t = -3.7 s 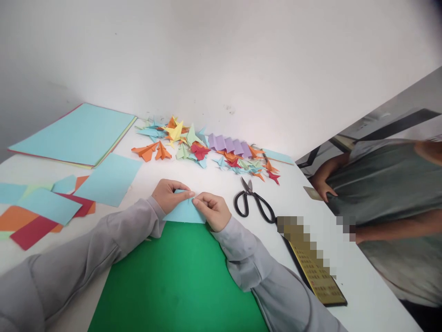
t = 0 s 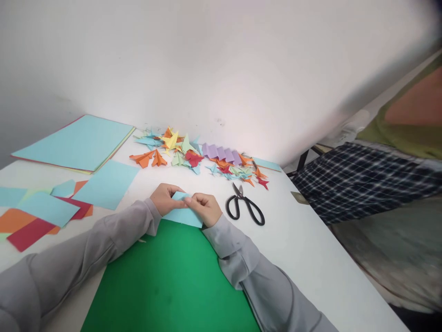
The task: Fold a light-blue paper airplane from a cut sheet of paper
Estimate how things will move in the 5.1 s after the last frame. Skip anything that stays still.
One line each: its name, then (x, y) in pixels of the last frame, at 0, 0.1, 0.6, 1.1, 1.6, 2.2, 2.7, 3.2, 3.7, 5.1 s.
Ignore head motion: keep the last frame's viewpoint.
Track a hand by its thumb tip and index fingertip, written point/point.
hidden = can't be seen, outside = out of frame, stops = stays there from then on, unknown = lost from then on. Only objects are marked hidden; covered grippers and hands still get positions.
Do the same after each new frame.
left hand: (190, 206)/(188, 199) (190, 207)/(189, 198) (189, 206)/(187, 192) (187, 194)/(187, 189) (190, 200)/(189, 191) (188, 199)/(193, 197) (193, 202)/(191, 201) (193, 204)/(188, 204) (192, 207)/(189, 204) (193, 207)/(184, 210)
right hand: (186, 198)/(194, 210) (183, 200)/(192, 212) (186, 198)/(189, 206) (191, 195)/(192, 196) (190, 197)/(193, 199) (191, 198)/(194, 200) (191, 198)/(193, 198) (192, 197)/(192, 198) (191, 198)/(192, 200) (187, 200)/(193, 203)

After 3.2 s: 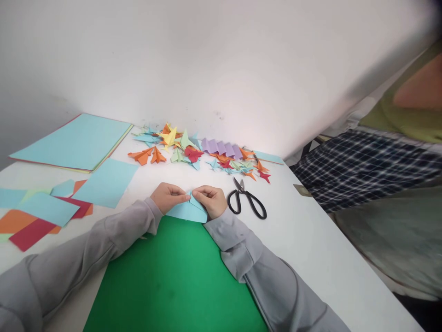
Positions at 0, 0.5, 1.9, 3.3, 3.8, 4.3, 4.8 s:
left hand: (193, 200)/(188, 200) (192, 203)/(189, 200) (193, 203)/(184, 206) (191, 203)/(185, 205) (192, 209)/(178, 209) (192, 203)/(188, 206) (193, 204)/(183, 208)
right hand: (191, 193)/(192, 194) (191, 194)/(192, 196) (187, 196)/(193, 199) (187, 198)/(198, 202) stops

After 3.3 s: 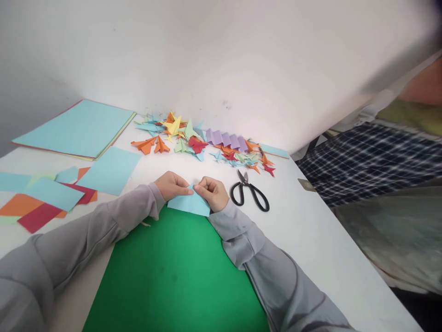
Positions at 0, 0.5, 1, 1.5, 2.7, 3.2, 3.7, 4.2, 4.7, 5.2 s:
folded light-blue paper: (189, 203) (190, 206) (191, 205) (192, 205) (189, 191) (188, 191) (187, 193) (187, 197) (184, 197) (183, 198)
left hand: (194, 193)/(189, 195) (196, 198)/(182, 199) (196, 193)/(191, 196) (197, 194)/(186, 198) (193, 183)/(189, 181) (191, 179)/(190, 177) (191, 180)/(191, 180) (192, 181)/(191, 182) (197, 181)/(189, 185) (195, 178)/(188, 184)
right hand: (191, 188)/(201, 192) (190, 187)/(198, 193) (191, 183)/(203, 192) (190, 185)/(200, 192) (197, 182)/(197, 182) (197, 179)/(193, 187) (192, 184)/(189, 189) (191, 185)/(189, 191) (185, 189)/(190, 194) (185, 190)/(190, 195)

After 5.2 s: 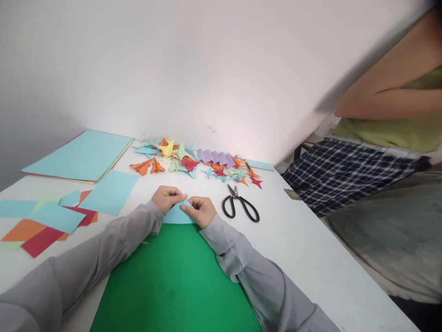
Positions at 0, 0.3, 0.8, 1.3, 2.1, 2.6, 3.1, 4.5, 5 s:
folded light-blue paper: (178, 214) (179, 214) (181, 211) (183, 207) (181, 212) (179, 213) (181, 214) (185, 207) (189, 205)
left hand: (188, 194)/(183, 201) (189, 199)/(184, 201) (189, 195)/(183, 196) (186, 193)/(184, 195) (188, 198)/(185, 198) (190, 195)/(184, 201) (190, 199)/(185, 199) (188, 193)/(184, 193) (189, 197)/(186, 191)
right hand: (180, 206)/(184, 211) (180, 205)/(184, 211) (182, 202)/(185, 206) (188, 193)/(189, 203) (183, 202)/(184, 208) (180, 207)/(183, 211) (183, 203)/(186, 211) (187, 201)/(188, 194) (191, 198)/(194, 193)

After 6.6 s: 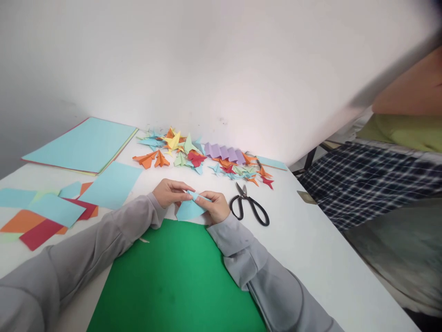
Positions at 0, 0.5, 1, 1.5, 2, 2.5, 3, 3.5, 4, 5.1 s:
folded light-blue paper: (190, 207) (190, 209) (189, 208) (190, 209) (189, 210) (188, 211) (191, 207) (188, 210) (187, 215) (198, 200)
left hand: (194, 198)/(195, 192) (195, 199)/(197, 196) (195, 199)/(195, 195) (195, 196)/(194, 195) (194, 196)/(193, 194) (192, 196)/(191, 194) (194, 193)/(194, 189) (193, 198)/(193, 193) (197, 199)/(186, 202) (197, 198)/(182, 208)
right hand: (194, 199)/(195, 201) (193, 202)/(195, 201) (192, 201)/(194, 200) (191, 201)/(194, 200) (190, 200)/(193, 200) (189, 201)/(191, 201) (193, 198)/(195, 199) (188, 203)/(192, 205) (185, 205)/(188, 210) (198, 191)/(198, 199)

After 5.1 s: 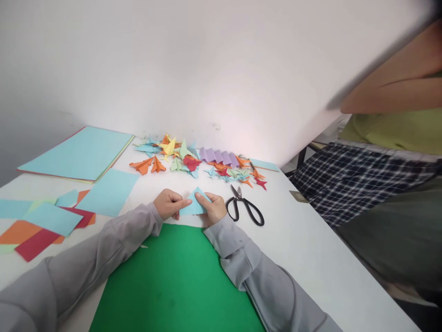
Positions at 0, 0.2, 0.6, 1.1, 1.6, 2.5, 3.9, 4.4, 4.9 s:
folded light-blue paper: (194, 203) (185, 217) (186, 216) (186, 211) (186, 213) (186, 213) (185, 214) stops
left hand: (193, 201)/(179, 212) (193, 199)/(187, 202) (193, 200)/(189, 199) (188, 193)/(188, 192) (190, 200)/(190, 194) (192, 203)/(193, 197) (191, 203)/(193, 199) (191, 200)/(191, 199) (192, 199)/(191, 199)
right hand: (194, 194)/(195, 202) (184, 206)/(189, 213) (185, 206)/(188, 211) (191, 199)/(188, 204) (191, 201)/(191, 205) (189, 203)/(190, 210) stops

